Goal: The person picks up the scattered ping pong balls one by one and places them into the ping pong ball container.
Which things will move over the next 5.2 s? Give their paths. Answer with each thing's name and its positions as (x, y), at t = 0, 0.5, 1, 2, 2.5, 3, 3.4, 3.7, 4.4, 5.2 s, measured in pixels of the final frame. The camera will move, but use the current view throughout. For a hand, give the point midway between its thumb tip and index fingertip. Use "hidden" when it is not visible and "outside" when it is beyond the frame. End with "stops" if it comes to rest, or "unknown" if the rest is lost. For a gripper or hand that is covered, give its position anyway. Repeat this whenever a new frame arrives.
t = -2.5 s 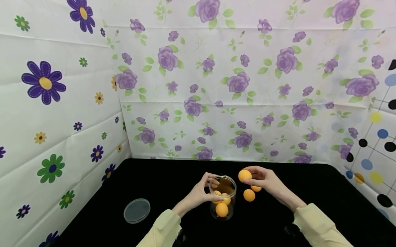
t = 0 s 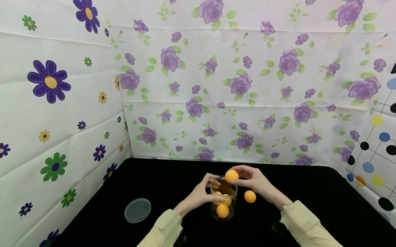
orange ping pong ball: (231, 176) (230, 202) stops
right hand: (228, 174) (229, 174) (232, 173) (241, 173) (247, 174) (250, 174) (252, 175) (253, 175) (255, 177) (255, 181)

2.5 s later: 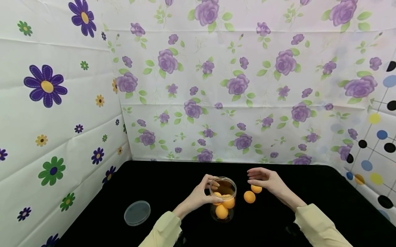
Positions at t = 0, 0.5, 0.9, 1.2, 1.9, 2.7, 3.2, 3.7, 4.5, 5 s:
right hand: (246, 174) (248, 175) (250, 175) (252, 176) (253, 177) (254, 181) (254, 182) stops

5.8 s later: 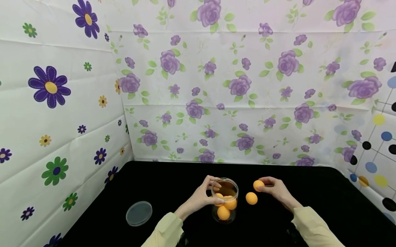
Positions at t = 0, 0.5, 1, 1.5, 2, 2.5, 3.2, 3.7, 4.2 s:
orange ping pong ball: (259, 186) (257, 182) (254, 179) (250, 177) (246, 175) (241, 173) (233, 172) (231, 174) (230, 174)
right hand: (254, 181) (253, 178) (250, 176) (246, 173) (242, 171) (237, 170) (230, 169) (228, 170) (227, 171)

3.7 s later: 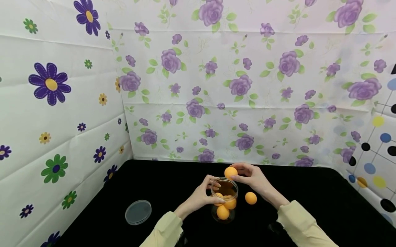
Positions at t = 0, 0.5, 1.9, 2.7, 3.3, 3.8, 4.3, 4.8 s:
orange ping pong ball: (231, 174) (230, 174) (221, 198) stops
right hand: (228, 170) (227, 171) (236, 173) (246, 180) (247, 185) (247, 187) (247, 191) (245, 193)

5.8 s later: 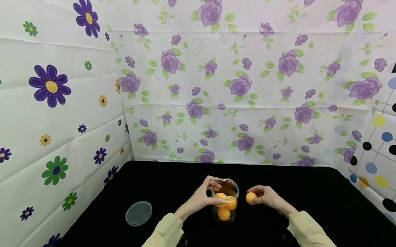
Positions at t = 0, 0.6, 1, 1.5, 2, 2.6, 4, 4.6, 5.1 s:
orange ping pong ball: (252, 198) (252, 192) (250, 187) (249, 184) (247, 180) (244, 176) (235, 175) (231, 176) (225, 189)
right hand: (245, 194) (246, 187) (245, 183) (244, 180) (242, 176) (239, 172) (231, 171) (227, 172) (227, 172)

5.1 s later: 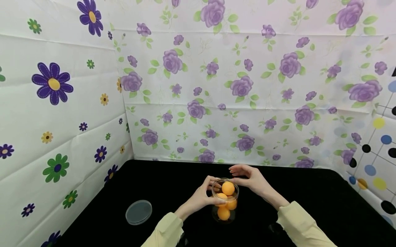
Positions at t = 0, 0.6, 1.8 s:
right hand: (228, 172) (229, 173) (246, 176)

